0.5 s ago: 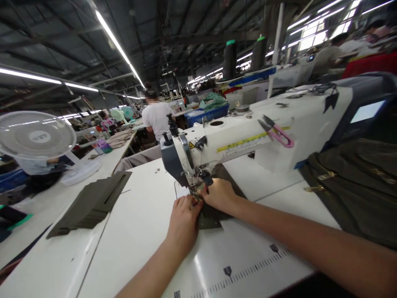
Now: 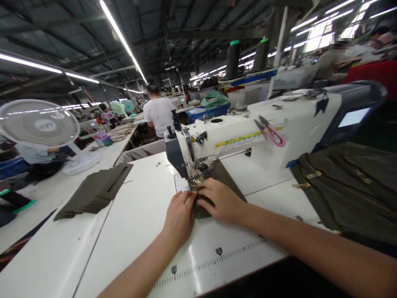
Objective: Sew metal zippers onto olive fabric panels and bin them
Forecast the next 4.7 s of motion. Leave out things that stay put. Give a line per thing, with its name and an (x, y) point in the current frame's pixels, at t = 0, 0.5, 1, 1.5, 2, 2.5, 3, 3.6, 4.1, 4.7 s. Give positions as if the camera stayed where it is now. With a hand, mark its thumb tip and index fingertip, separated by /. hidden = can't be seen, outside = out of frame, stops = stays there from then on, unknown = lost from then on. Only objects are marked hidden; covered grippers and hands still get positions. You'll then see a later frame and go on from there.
olive fabric panel with gold zipper: (217, 187) (219, 184) (214, 177) (213, 180) (209, 177) (207, 176) (212, 177) (213, 181) (212, 181) (216, 178)
left hand: (190, 205)/(199, 196) (192, 206)/(202, 199) (190, 197)/(198, 193) (192, 199)/(194, 201) (188, 198)/(191, 196) (195, 193)/(196, 194) (193, 195)/(193, 199) (194, 198)/(195, 203) (196, 203)/(198, 207) (191, 200)/(198, 195)
right hand: (200, 199)/(199, 191) (206, 211)/(198, 199) (204, 199)/(195, 191) (204, 197)/(197, 195) (205, 196)/(201, 194) (210, 185)/(211, 189) (222, 171)/(226, 174) (224, 170)/(226, 171) (219, 165)/(220, 165) (208, 196)/(197, 192)

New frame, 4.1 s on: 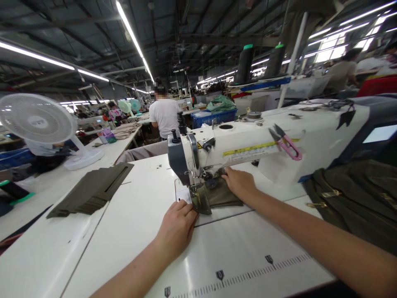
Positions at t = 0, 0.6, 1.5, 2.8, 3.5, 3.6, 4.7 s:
olive fabric panel with gold zipper: (216, 192) (221, 189) (218, 187) (213, 186) (208, 186) (233, 199) (224, 212)
left hand: (197, 215)/(199, 220) (192, 211)/(200, 206) (192, 206)/(198, 204) (192, 196)/(194, 200) (193, 204)/(195, 200) (209, 226)/(209, 208) (194, 221)/(190, 239)
right hand: (224, 174)/(225, 175) (211, 209)/(199, 203) (206, 206)/(200, 199) (204, 196)/(200, 199) (220, 194)/(216, 198) (221, 217)/(213, 220) unknown

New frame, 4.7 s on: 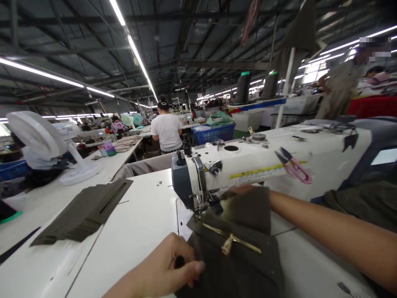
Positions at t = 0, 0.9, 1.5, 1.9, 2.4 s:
olive fabric panel with gold zipper: (236, 244) (247, 251) (241, 244) (238, 240) (237, 239)
left hand: (202, 255)/(197, 278) (213, 250)/(219, 242) (200, 227)/(205, 230) (201, 225)/(203, 227) (199, 222)/(202, 225)

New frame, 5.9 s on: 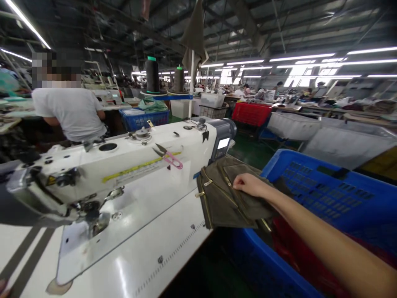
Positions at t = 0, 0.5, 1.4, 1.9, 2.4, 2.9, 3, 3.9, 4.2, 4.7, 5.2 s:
olive fabric panel with gold zipper: (239, 199) outside (141, 277) (143, 257) (139, 258) (142, 263) (140, 263) (140, 278) (140, 278) (135, 276) (139, 273)
slotted olive fabric strip: hidden (13, 272) (13, 272) (13, 272) (13, 272) outside outside outside outside outside outside
right hand: (234, 184)/(235, 187) outside (149, 219)/(159, 216) (156, 209)/(160, 206) (122, 258)/(115, 235) (122, 261)/(114, 241) (120, 262)/(114, 243) (115, 280)/(106, 256) (117, 279)/(101, 263) (103, 282)/(90, 258) (100, 280)/(91, 253)

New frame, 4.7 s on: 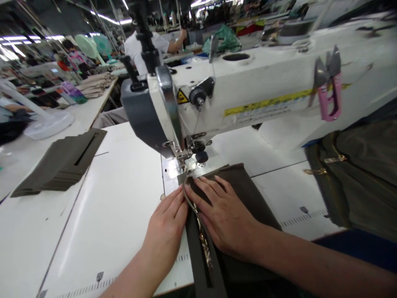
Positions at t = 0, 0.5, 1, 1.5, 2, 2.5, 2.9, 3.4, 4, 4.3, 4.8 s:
olive fabric panel with gold zipper: (233, 223) (234, 222) (236, 224) (231, 223) (221, 194) (219, 195) (223, 196) (224, 193) (224, 189) (221, 192) (223, 188)
slotted olive fabric strip: (200, 232) (196, 230) (197, 226) (200, 229) (196, 205) (196, 205) (199, 209) (198, 208) (194, 194) stops
left hand: (187, 211)/(193, 197) (184, 214)/(193, 197) (183, 211)/(193, 197) (187, 211)/(195, 198) (184, 185)/(191, 177) (184, 185)/(191, 177) (184, 185)/(191, 177) (185, 182)/(190, 177) (181, 191)/(189, 181) (180, 197)/(191, 189) (182, 202)/(191, 193)
right hand: (200, 212)/(186, 188) (199, 210)/(188, 185) (205, 215)/(193, 189) (209, 213)/(189, 192) (204, 190)/(186, 173) (201, 190)/(186, 173) (201, 190)/(187, 172) (198, 188)/(185, 170) (202, 234)/(193, 213) (204, 235)/(191, 223) (202, 237)/(194, 228)

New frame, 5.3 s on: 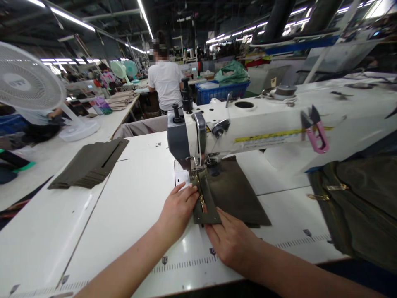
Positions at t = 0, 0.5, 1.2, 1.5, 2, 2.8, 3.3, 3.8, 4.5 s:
olive fabric panel with gold zipper: (230, 192) (225, 183) (223, 180) (223, 180) (221, 181) (222, 182) (222, 182) (222, 181) (225, 179)
slotted olive fabric strip: (203, 195) (200, 187) (199, 184) (196, 184) (198, 183) (202, 184) stops
left hand: (194, 201)/(202, 196) (196, 188)/(200, 185) (188, 197)/(196, 187) (184, 194)/(189, 191) (199, 201)/(202, 204) (199, 203)/(200, 205) (197, 204)/(198, 207) (198, 208)/(198, 210) (194, 208)/(201, 205)
right hand: (209, 229)/(201, 221) (205, 210)/(199, 207) (204, 192)/(201, 190) (205, 184)/(200, 184) (204, 180)/(204, 183) (205, 178)/(206, 179) (204, 179)/(206, 179) (209, 172)/(207, 173) (214, 201)/(204, 202)

